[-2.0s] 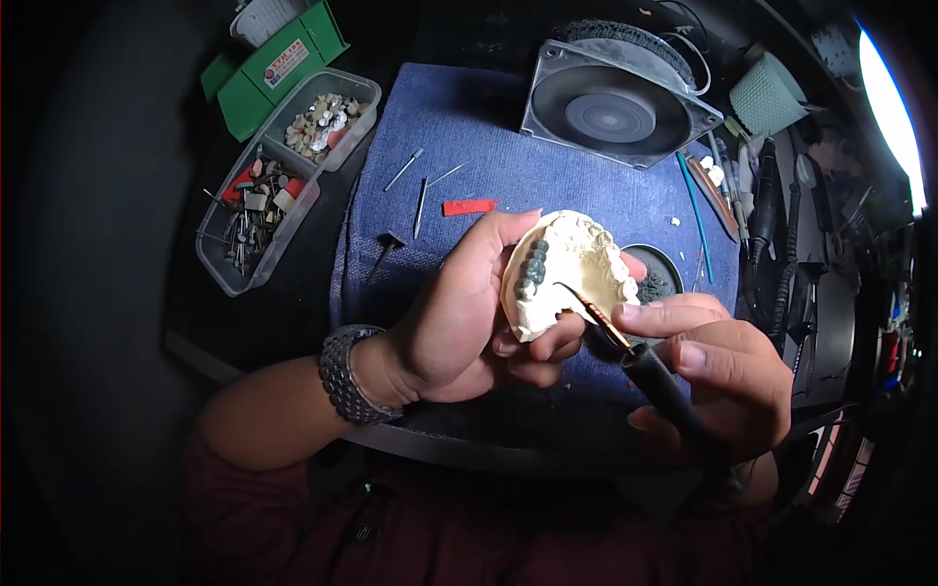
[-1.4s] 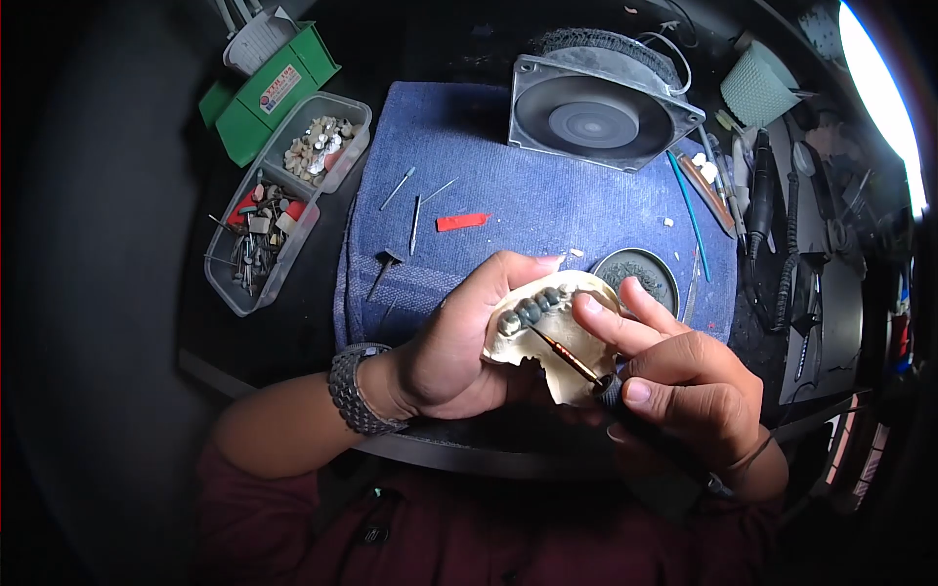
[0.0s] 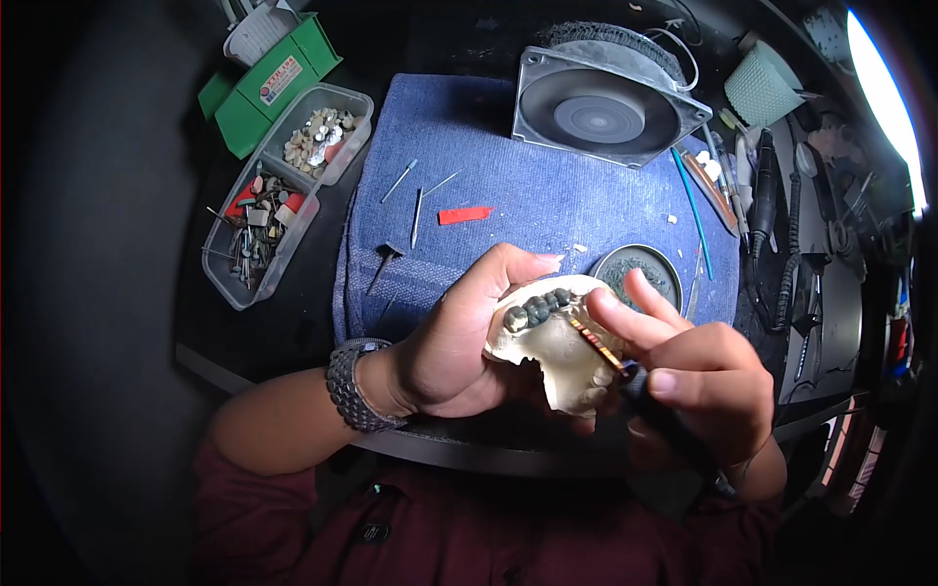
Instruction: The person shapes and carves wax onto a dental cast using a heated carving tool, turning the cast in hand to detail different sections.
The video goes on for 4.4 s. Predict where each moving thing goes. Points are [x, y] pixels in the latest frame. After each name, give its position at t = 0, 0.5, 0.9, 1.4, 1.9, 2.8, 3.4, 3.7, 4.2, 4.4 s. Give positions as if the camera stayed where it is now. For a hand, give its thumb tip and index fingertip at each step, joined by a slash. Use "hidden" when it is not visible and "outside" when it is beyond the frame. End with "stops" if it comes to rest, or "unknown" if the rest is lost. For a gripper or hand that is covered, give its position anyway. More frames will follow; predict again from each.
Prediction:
cream dental cast with dark wax teeth: [558, 335] [561, 297] [551, 288] [570, 295] [576, 318] [572, 326] stops
black-handled electric wax carving tool: [642, 393] [733, 343] [750, 311] [675, 365] [688, 373] [675, 379] [667, 383] stops
left hand: [532, 257]/[623, 305] [524, 214]/[631, 272] [504, 208]/[613, 262] [520, 214]/[628, 265] [512, 227]/[631, 283] [522, 227]/[630, 282] [518, 236]/[641, 283] [516, 237]/[640, 281] [513, 225]/[628, 277] [512, 229]/[635, 277]
right hand: [615, 425]/[663, 381] [702, 301]/[715, 311] [747, 315]/[758, 296] [646, 389]/[685, 334] [650, 398]/[694, 361] unknown

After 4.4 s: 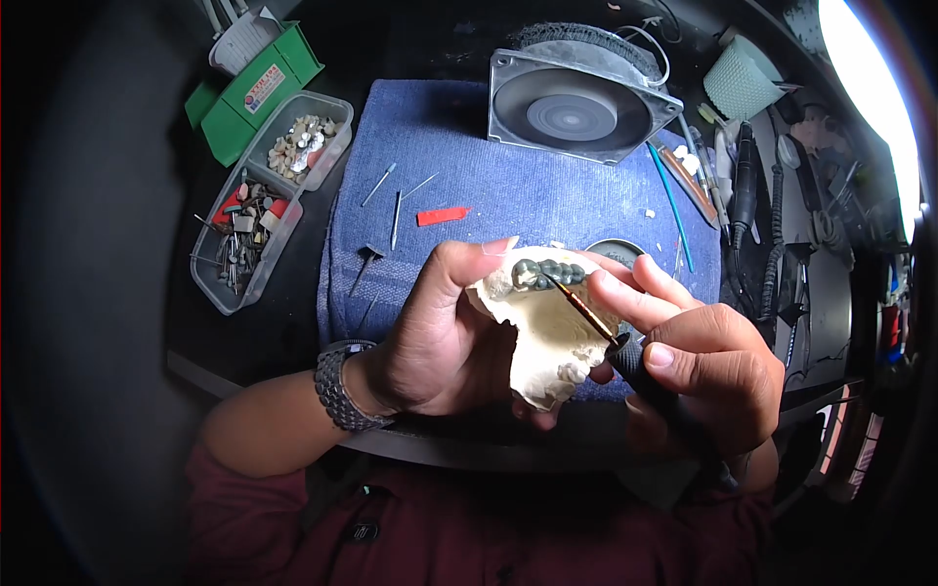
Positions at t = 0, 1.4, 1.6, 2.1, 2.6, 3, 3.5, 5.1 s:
cream dental cast with dark wax teeth: [544, 318] [512, 255] [498, 225] [451, 219] [429, 285] [435, 293] [495, 281] [507, 282]
black-handled electric wax carving tool: [639, 369] [680, 319] [692, 317] [696, 321] [696, 343] [700, 344] [744, 359] hidden
left hand: [483, 225]/[609, 269] [421, 174]/[580, 209] [389, 162]/[562, 178] [295, 192]/[512, 140] [257, 221]/[523, 160] [274, 231]/[525, 195] [371, 193]/[570, 213] [400, 200]/[566, 216]
right hand: [621, 399]/[644, 358] [634, 339]/[676, 300] [655, 328]/[698, 292] [659, 327]/[710, 294] [653, 333]/[695, 305] [658, 336]/[695, 306] [744, 314]/[748, 321] unknown

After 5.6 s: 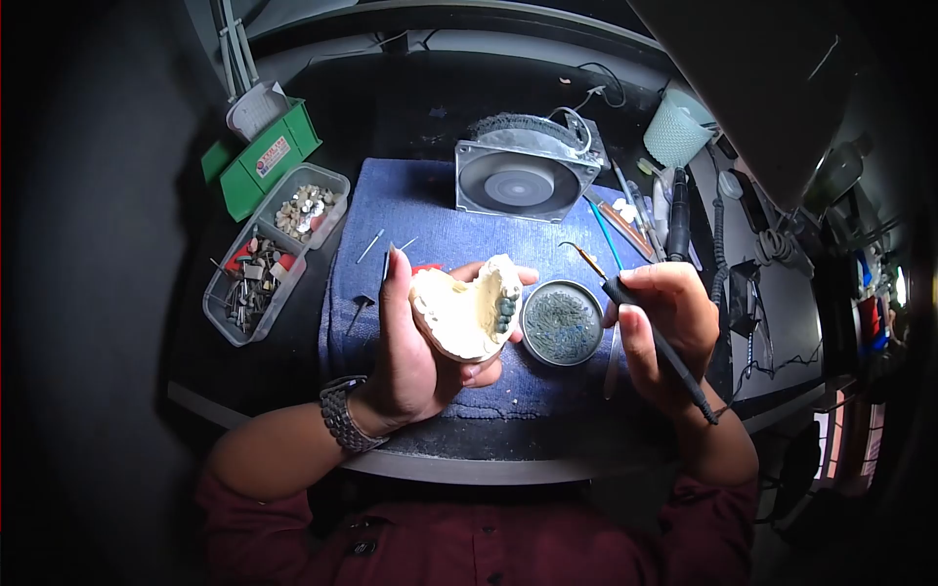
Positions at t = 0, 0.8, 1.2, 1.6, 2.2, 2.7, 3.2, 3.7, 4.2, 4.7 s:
black-handled electric wax carving tool: [630, 308] [619, 361] [598, 396] [596, 403] [592, 402] [590, 402] [592, 402] [592, 402] [592, 400] [644, 340]
left hand: [377, 236]/[523, 275] [406, 235]/[530, 291] [404, 241]/[529, 314] [381, 257]/[527, 318] [367, 257]/[525, 317] [386, 254]/[526, 317] [375, 256]/[524, 317] [367, 258]/[522, 313] [385, 255]/[522, 312] [402, 234]/[517, 301]
right hand: [617, 309]/[626, 282] [588, 376]/[618, 342] [579, 410]/[597, 380] [587, 413]/[593, 395] [587, 412]/[590, 392] [587, 412]/[588, 391] [585, 413]/[590, 390] [585, 415]/[589, 392] [588, 417]/[596, 391] [637, 350]/[649, 323]

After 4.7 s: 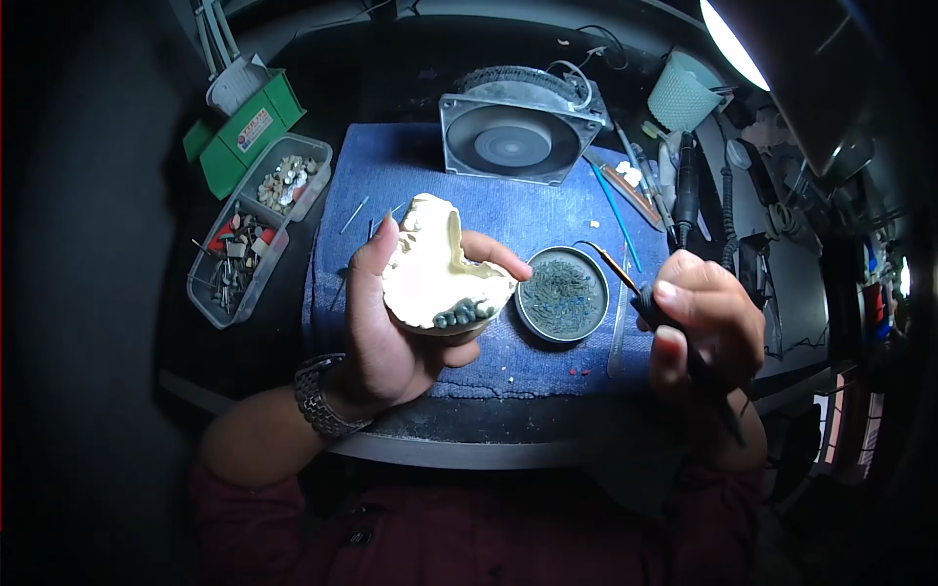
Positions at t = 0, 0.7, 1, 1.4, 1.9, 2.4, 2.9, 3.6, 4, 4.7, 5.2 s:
cream dental cast with dark wax teeth: [440, 274] [435, 248] [435, 261] [410, 251] [438, 248] [438, 252] [427, 270] [426, 275] [434, 268] [454, 282] [449, 290]
black-handled electric wax carving tool: [657, 316] [671, 277] [658, 311] [668, 295] [642, 300] [633, 294] [635, 295] [626, 319] [631, 357] [602, 396] [591, 406]
left hand: [372, 195]/[510, 270] [373, 202]/[489, 212] [366, 210]/[487, 206] [320, 213]/[449, 178] [350, 229]/[449, 174] [341, 220]/[459, 183] [311, 231]/[455, 176] [324, 220]/[482, 219] [358, 210]/[507, 238] [341, 223]/[515, 288] [320, 232]/[506, 289]
right hand: [648, 328]/[662, 297] [645, 248]/[649, 257] [620, 286]/[627, 290] [635, 256]/[646, 277] [610, 274]/[621, 271] [606, 271]/[616, 269] [615, 268]/[622, 269] [601, 348]/[625, 284] [595, 354]/[625, 325] [582, 399]/[595, 379] [591, 407]/[581, 397]

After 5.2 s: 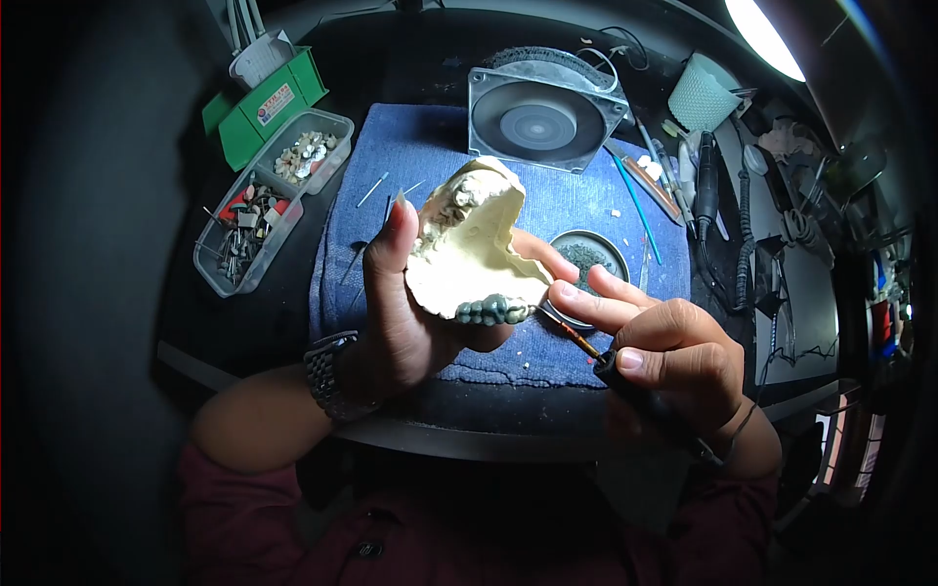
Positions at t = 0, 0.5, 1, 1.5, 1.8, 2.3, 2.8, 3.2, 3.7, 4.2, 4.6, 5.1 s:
cream dental cast with dark wax teeth: [473, 252] [472, 252] [472, 252] [472, 251] [470, 249] [471, 248] [472, 248] [477, 238] [465, 216] [493, 244] [500, 268] [519, 297]
black-handled electric wax carving tool: [621, 381] [618, 377] [614, 377] [615, 377] [616, 375] [616, 377] [615, 374] [699, 312] [659, 287] [665, 304] [629, 319] [625, 300]
left hand: [341, 184]/[532, 257] [340, 182]/[532, 256] [341, 182]/[533, 260] [342, 179]/[535, 259] [343, 180]/[531, 263] [348, 178]/[532, 261] [352, 174]/[538, 259] [373, 166]/[539, 246] [394, 158]/[528, 198] [426, 165]/[548, 190] [428, 169]/[572, 238] [493, 211]/[576, 299]
right hand: [620, 385]/[614, 368] [612, 387]/[612, 359] [611, 386]/[609, 358] [612, 382]/[608, 358] [614, 376]/[606, 364] [617, 377]/[609, 365] [610, 383]/[605, 354] [660, 344]/[707, 286] [634, 306]/[659, 250] [620, 354]/[646, 277] [598, 381]/[599, 313] [572, 368]/[572, 319]

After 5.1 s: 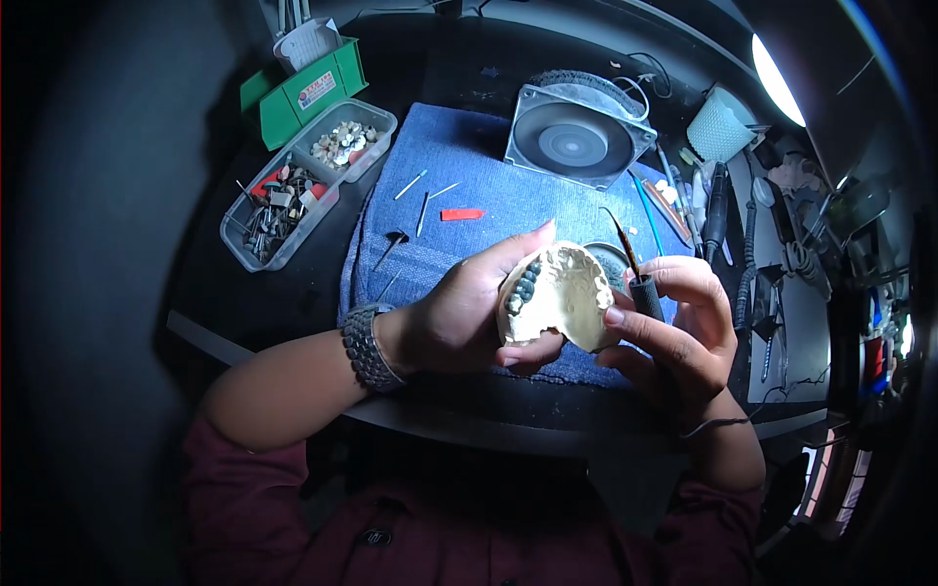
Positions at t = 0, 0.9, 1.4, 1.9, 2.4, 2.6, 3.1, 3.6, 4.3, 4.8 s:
cream dental cast with dark wax teeth: [557, 293] [578, 285] [558, 288] [539, 278] [527, 262] [527, 262] [527, 264] [538, 284] [554, 323] [554, 322]
black-handled electric wax carving tool: [648, 302] [641, 310] [714, 256] [695, 284] [677, 293] [673, 294] [668, 295] [665, 295] [628, 341] [625, 342]
left hand: [538, 216]/[605, 299] [517, 208]/[614, 276] [504, 189]/[620, 282] [493, 187]/[598, 266] [475, 180]/[583, 248] unknown
right hand: [597, 360]/[605, 314] [611, 351]/[611, 325] [702, 273]/[719, 240] [672, 258]/[683, 262] [657, 265]/[672, 276] [654, 271]/[668, 277] [644, 273]/[663, 275] [643, 331]/[672, 268] [608, 360]/[628, 313] [606, 362]/[625, 314]

